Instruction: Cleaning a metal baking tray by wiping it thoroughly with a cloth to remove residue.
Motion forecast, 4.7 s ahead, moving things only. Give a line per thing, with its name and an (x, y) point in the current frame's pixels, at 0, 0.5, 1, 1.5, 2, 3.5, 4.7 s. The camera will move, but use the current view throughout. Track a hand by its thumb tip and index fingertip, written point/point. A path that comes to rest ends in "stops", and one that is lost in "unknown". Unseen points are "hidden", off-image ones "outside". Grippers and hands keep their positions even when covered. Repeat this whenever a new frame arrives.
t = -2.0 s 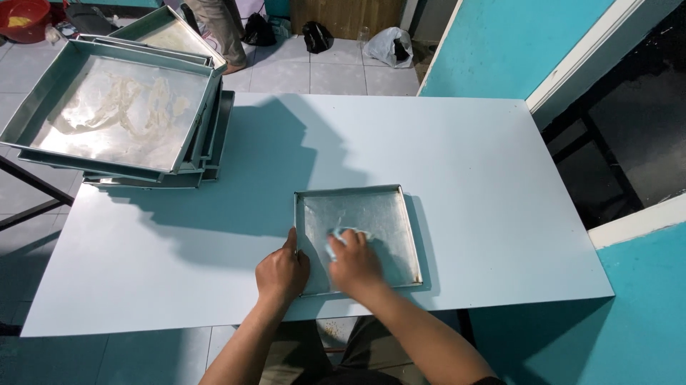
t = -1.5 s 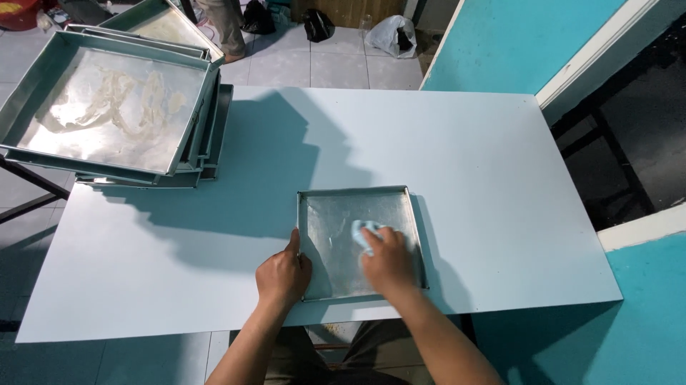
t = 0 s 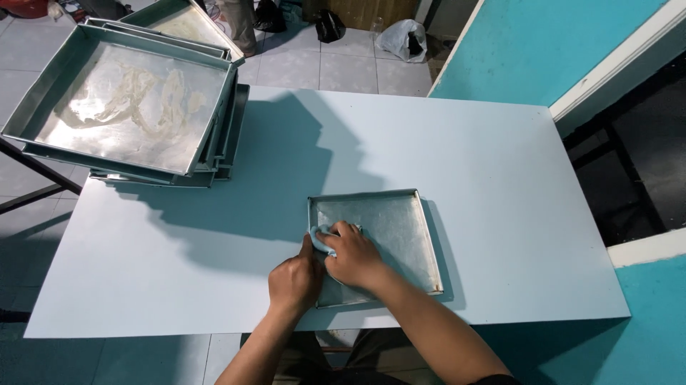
light blue cloth: (327, 240) (330, 249) (332, 277) (332, 286) (327, 287) (421, 198) (445, 264)
left hand: (315, 262)/(305, 234) (334, 318)/(299, 247) (330, 314)/(296, 259) (317, 300)/(307, 251) (318, 249)/(305, 228) (309, 248)/(304, 226) (312, 248)/(307, 230)
right hand: (332, 255)/(318, 234) (342, 267)/(321, 250) (348, 288)/(323, 292) (344, 293)/(324, 305) (343, 295)/(329, 305) (389, 206)/(391, 210) (446, 250)/(436, 230)

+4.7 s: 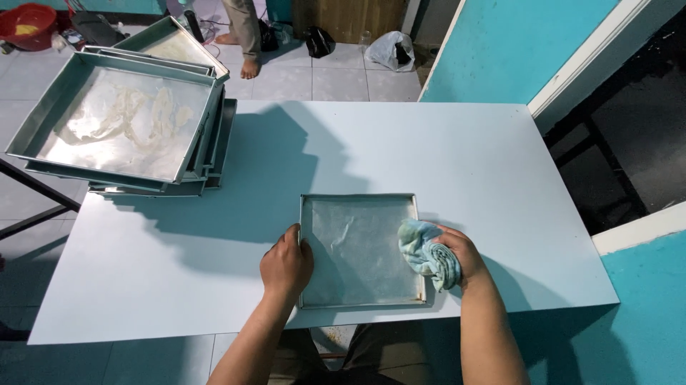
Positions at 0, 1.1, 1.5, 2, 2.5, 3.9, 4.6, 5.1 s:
small square metal baking tray: (360, 249) (373, 248) (370, 242) (373, 243) (371, 246) (370, 244) (375, 218) (377, 234)
light blue cloth: (428, 253) (464, 218) (384, 218) (342, 221) (450, 230) (434, 256) (407, 265) (495, 248)
left hand: (302, 246)/(297, 228) (311, 250)/(303, 244) (312, 246)/(304, 241) (310, 245)/(301, 241) (309, 244)/(300, 241) (312, 246)/(299, 234) (302, 237)/(301, 234) (321, 242)/(318, 244)
right hand: (427, 240)/(419, 222) (480, 236)/(463, 217) (386, 251)/(362, 231) (344, 249)/(324, 229) (458, 230)/(454, 209) (437, 236)/(434, 240) (419, 226)/(415, 217) (503, 245)/(516, 230)

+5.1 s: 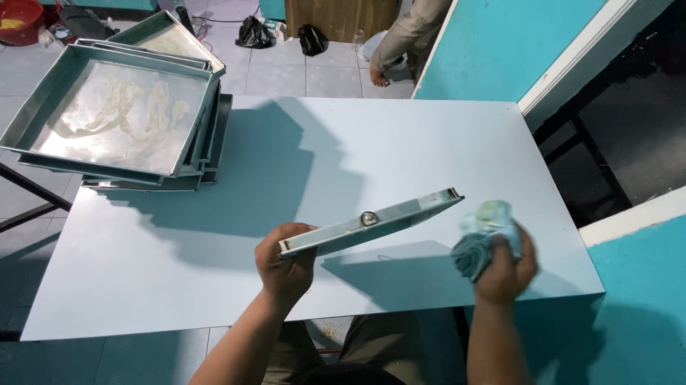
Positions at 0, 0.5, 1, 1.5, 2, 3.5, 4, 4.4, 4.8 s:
small square metal baking tray: (371, 226) (389, 230) (391, 226) (391, 233) (361, 236) stops
light blue cloth: (485, 240) (434, 207) (347, 222) (474, 219) (487, 259) (456, 259) (401, 238) (407, 221) (407, 202)
left hand: (317, 233)/(313, 236) (338, 229)/(339, 231) (342, 238)/(337, 241) (337, 238)/(338, 241) (369, 269)/(369, 268) (407, 299)/(404, 270) (322, 254)/(303, 236) stops
right hand: (493, 237)/(504, 223) (426, 228)/(411, 205) (330, 258)/(310, 237) (484, 215)/(485, 198) (514, 259)/(520, 250) (469, 248)/(471, 238) (390, 248)/(396, 230) (407, 228)/(408, 215) (402, 208)/(406, 197)

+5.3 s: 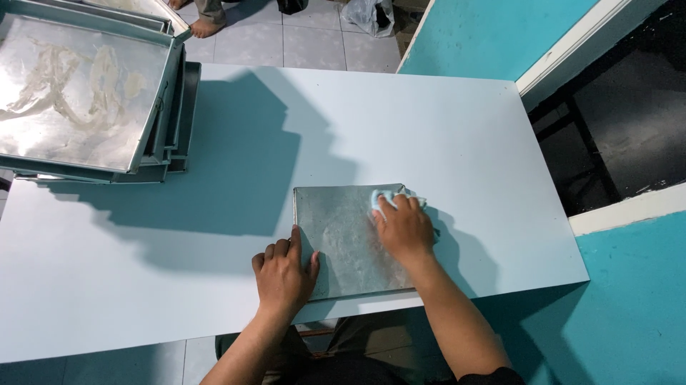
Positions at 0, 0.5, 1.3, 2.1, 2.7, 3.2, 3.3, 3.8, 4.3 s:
light blue cloth: (394, 203) (396, 199) (398, 210) (406, 193) (388, 201) (356, 220) (356, 217) (352, 205) (326, 192)
right hand: (376, 211)/(381, 201) (386, 206)/(388, 195) (392, 219)/(394, 208) (400, 200)/(403, 192) (373, 211)/(373, 201) (339, 241)/(336, 226) (342, 236)/(339, 222) (329, 220)/(328, 211) (306, 208)/(301, 199)

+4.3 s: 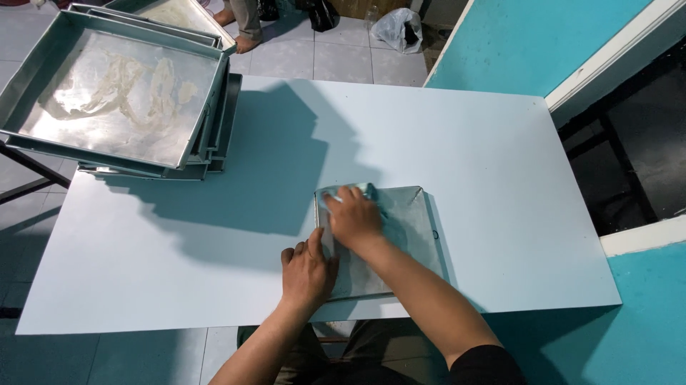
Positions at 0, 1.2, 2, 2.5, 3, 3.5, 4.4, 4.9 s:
light blue cloth: (352, 197) (371, 204) (354, 210) (413, 208) (408, 215) (401, 217) (388, 233) (390, 234)
left hand: (333, 257)/(321, 233) (333, 259)/(323, 250) stops
right hand: (332, 211)/(327, 203) (355, 218)/(350, 210) (335, 227)/(331, 220) (400, 217)/(399, 206) (393, 222)/(396, 215) (389, 226)/(389, 218) (375, 247)/(373, 241) (382, 241)/(382, 240)

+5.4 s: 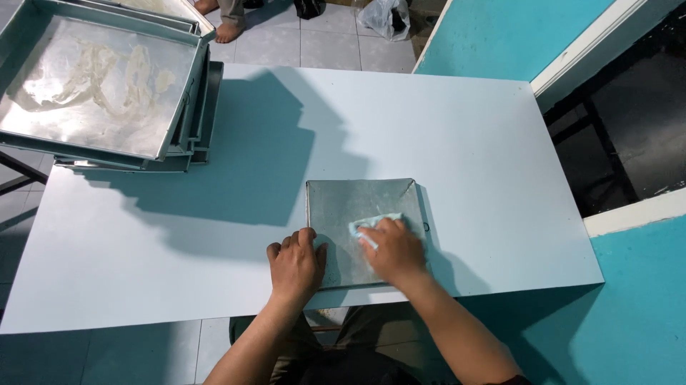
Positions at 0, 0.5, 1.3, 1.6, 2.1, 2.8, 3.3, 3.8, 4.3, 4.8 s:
light blue cloth: (374, 227) (388, 236) (402, 213) (372, 226) (372, 224) (373, 224) (371, 224) (370, 227) (359, 216) (346, 232)
left hand: (320, 247)/(312, 239) (321, 248)/(312, 239) (321, 247)/(313, 238) (318, 247)/(309, 237) (327, 292)/(304, 254) (330, 281)/(302, 237) (305, 240)/(307, 239) (301, 229)/(307, 209) (302, 233)/(309, 208) (303, 234)/(308, 208)
right hand: (362, 243)/(364, 235) (375, 254)/(372, 240) (390, 225)/(390, 211) (357, 238)/(357, 228) (359, 236)/(357, 228) (363, 237)/(358, 230) (361, 236)/(356, 230) (355, 241)/(354, 231) (341, 227)/(338, 218) (334, 252)/(328, 243)

